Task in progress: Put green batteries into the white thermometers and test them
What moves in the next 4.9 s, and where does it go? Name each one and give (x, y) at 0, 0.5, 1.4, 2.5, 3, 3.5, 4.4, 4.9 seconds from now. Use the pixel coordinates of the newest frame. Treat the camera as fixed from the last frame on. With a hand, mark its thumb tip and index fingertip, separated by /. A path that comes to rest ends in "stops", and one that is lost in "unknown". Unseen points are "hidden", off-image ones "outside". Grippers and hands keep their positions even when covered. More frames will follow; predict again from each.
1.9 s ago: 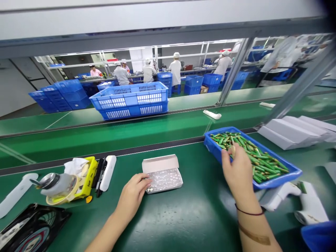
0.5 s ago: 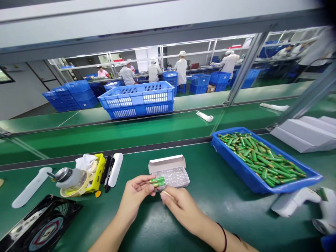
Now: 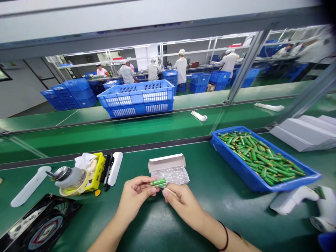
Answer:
small white box: (169, 172) (169, 172) (148, 177) (160, 179) (161, 179) (162, 178) (247, 97) (286, 136)
white thermometer: (199, 116) (199, 116) (199, 116) (199, 116) (199, 116) (199, 116) (199, 116) (189, 109)
small knife with cream handle: (171, 193) (180, 178) (218, 155) (181, 173) (177, 179) (179, 180) hidden hidden
pair of green batteries: (159, 183) (166, 192) hidden hidden hidden hidden hidden hidden
left hand: (157, 188)/(156, 180) (165, 196)/(167, 193) (133, 167)/(134, 166) (142, 168)/(146, 163) (145, 182)/(149, 178) (146, 181)/(152, 177) (155, 134)/(151, 132) unknown
right hand: (162, 192)/(167, 204) (172, 179)/(177, 182) (207, 155)/(210, 158) (177, 179)/(180, 181) (174, 183)/(175, 185) (174, 184)/(172, 181) (261, 102)/(262, 97) (287, 139)/(291, 137)

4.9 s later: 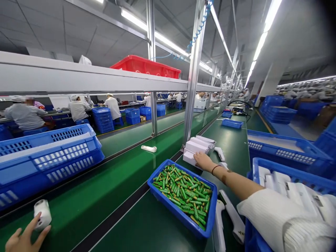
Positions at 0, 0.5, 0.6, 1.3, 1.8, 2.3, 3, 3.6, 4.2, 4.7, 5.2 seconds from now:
white thermometer: outside (27, 238) (32, 231) hidden hidden hidden hidden hidden hidden outside outside
small knife with cream handle: hidden outside (153, 248) stops
right hand: (192, 161)/(193, 158) (154, 251)/(149, 244) (157, 211)/(150, 211) (156, 179)/(153, 180) unknown

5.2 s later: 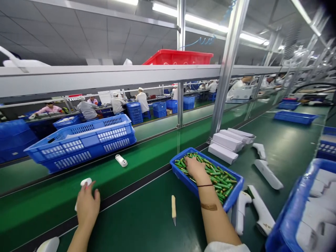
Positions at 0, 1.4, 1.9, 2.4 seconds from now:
white thermometer: (84, 189) outside stops
white thermometer: (121, 160) (77, 220) (72, 226) (90, 214)
pair of green batteries: hidden (88, 234) (96, 235) (108, 224)
left hand: (100, 187)/(97, 181) (50, 193)/(56, 170) (44, 196)/(51, 171) (63, 189)/(77, 172)
right hand: (189, 165)/(186, 165) (92, 245)/outside (92, 250)/(101, 245) (108, 215)/(110, 223)

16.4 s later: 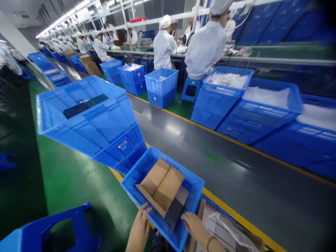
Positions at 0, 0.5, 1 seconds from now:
left hand: (146, 218)/(151, 209) (156, 190)/(152, 182) (145, 188)/(146, 182)
right hand: (187, 222)/(181, 222) (164, 191)/(164, 192) (179, 209)/(179, 210)

